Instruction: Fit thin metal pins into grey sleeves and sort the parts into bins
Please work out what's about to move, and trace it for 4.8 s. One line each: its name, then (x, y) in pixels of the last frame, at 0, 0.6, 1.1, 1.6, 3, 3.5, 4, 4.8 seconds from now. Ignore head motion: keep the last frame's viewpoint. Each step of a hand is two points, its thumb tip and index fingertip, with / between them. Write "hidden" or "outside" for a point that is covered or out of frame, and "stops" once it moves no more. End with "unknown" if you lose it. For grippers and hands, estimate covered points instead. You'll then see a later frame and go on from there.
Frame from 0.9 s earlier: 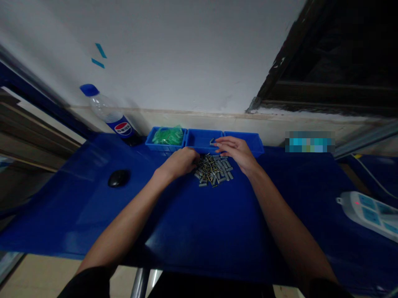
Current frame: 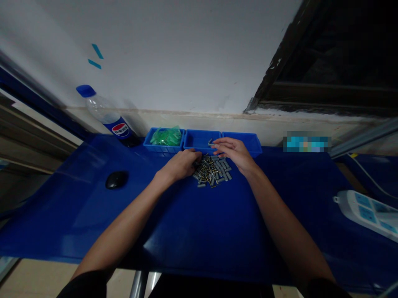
grey sleeve: hidden (207, 155) (212, 146) (208, 140) (208, 140) (208, 140) hidden hidden
grey sleeve: hidden hidden hidden hidden (207, 153) (211, 144) stops
left hand: (191, 166)/(198, 164) (204, 158)/(205, 157) (198, 164)/(202, 160) (194, 166)/(199, 164) (205, 156)/(204, 154) (195, 160)/(200, 158) unknown
right hand: (214, 145)/(213, 144) (212, 152)/(210, 150) (213, 147)/(212, 145) (215, 144)/(214, 141) (209, 156)/(209, 154) (216, 147)/(216, 144) (217, 154)/(216, 153) (223, 157)/(221, 157)

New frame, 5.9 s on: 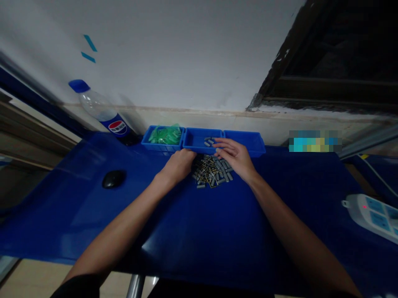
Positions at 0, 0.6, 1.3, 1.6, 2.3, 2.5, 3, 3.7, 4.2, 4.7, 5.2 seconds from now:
grey sleeve: hidden hidden hidden hidden hidden hidden (201, 157) (207, 164) hidden hidden hidden
right hand: (216, 151)/(213, 142) (222, 152)/(218, 150) (218, 153)/(215, 150) (218, 153)/(215, 151) (218, 154)/(215, 152) (218, 154)/(214, 152) (216, 157)/(213, 154) (209, 165)/(210, 162) (218, 148)/(217, 143) (213, 153)/(212, 151) (210, 160)/(210, 157)

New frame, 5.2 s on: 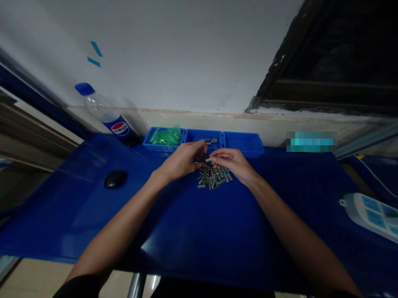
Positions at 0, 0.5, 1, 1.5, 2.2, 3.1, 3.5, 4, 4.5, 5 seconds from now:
grey sleeve: (208, 160) (203, 143) (203, 143) hidden hidden hidden hidden hidden hidden hidden
left hand: (203, 163)/(205, 156) (196, 163)/(201, 162) (196, 159)/(203, 158) (206, 156)/(207, 156) (189, 167)/(197, 162) (194, 175)/(203, 173) (209, 163)/(209, 160) (202, 169)/(205, 166) (195, 172)/(201, 172) (200, 163)/(204, 161)
right hand: (211, 160)/(211, 157) (218, 150)/(215, 144) (217, 150)/(215, 147) (211, 159)/(209, 156) (225, 157)/(223, 153) (225, 175)/(223, 169) (218, 167)/(214, 161) (214, 160)/(213, 156) (221, 151)/(219, 145) (218, 155)/(214, 151)

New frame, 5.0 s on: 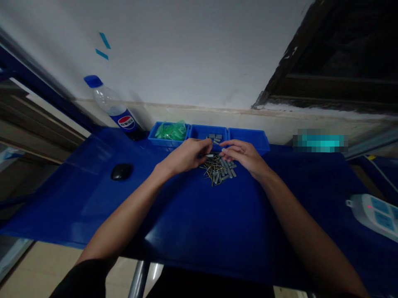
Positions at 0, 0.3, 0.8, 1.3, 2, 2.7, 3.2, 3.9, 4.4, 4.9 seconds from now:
grey sleeve: hidden hidden hidden hidden (238, 178) (240, 168) (232, 152) hidden hidden hidden
left hand: (204, 158)/(208, 156) (211, 156)/(212, 153) (205, 147)/(205, 146) (212, 156)/(212, 155) (222, 164)/(224, 163) (220, 161)/(224, 161) (228, 156)/(229, 153) (210, 140)/(212, 137) (221, 149)/(225, 149) (224, 153)/(227, 154)
right hand: (222, 151)/(219, 146) (216, 157)/(214, 152) (217, 153)/(215, 138) (232, 175)/(231, 168) (232, 170)/(230, 164) (242, 173)/(240, 167) (231, 155)/(231, 153) (238, 171)/(237, 165) (235, 175)/(233, 171) (236, 176)/(236, 171)

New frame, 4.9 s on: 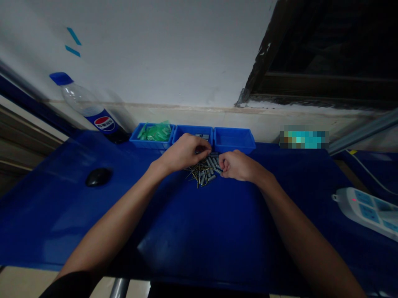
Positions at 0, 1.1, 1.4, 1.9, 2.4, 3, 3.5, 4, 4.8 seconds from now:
grey sleeve: (220, 171) (202, 143) hidden hidden hidden hidden hidden hidden hidden
grey sleeve: hidden (220, 167) (220, 167) (219, 160) (218, 155) (204, 141) hidden hidden hidden
grey sleeve: hidden hidden hidden hidden hidden hidden (222, 160) (220, 153) (204, 142)
left hand: (209, 152)/(213, 153) (205, 145)/(207, 142) (205, 145)/(208, 142) (213, 154)/(216, 152) (216, 156)/(219, 154) (205, 144)/(207, 141) (208, 149)/(211, 147) (214, 153)/(216, 151) (206, 141)/(206, 141)
right hand: (224, 176)/(223, 171) (226, 168)/(224, 162) (225, 170)/(224, 167) (222, 166)/(225, 162) (219, 161)/(227, 156) (220, 164)/(215, 163) (226, 163)/(223, 164) (218, 155)/(218, 153) (218, 166)/(216, 162)

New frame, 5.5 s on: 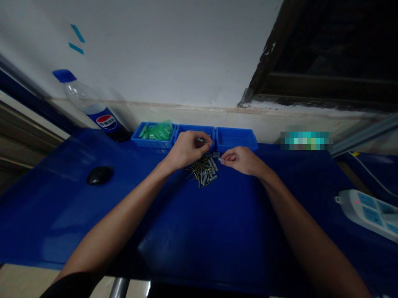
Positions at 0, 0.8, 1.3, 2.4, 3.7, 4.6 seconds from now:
grey sleeve: (221, 160) (206, 139) hidden hidden hidden hidden
left hand: (211, 145)/(213, 146) (206, 140)/(207, 138) (209, 143)/(211, 142) (213, 150)/(216, 149) (212, 144)/(214, 146) (216, 152)/(220, 150)
right hand: (221, 163)/(221, 163) (220, 161)/(212, 157) (222, 161)/(213, 158) (225, 165)/(221, 164) (221, 163)/(216, 162) (215, 160)/(220, 158)

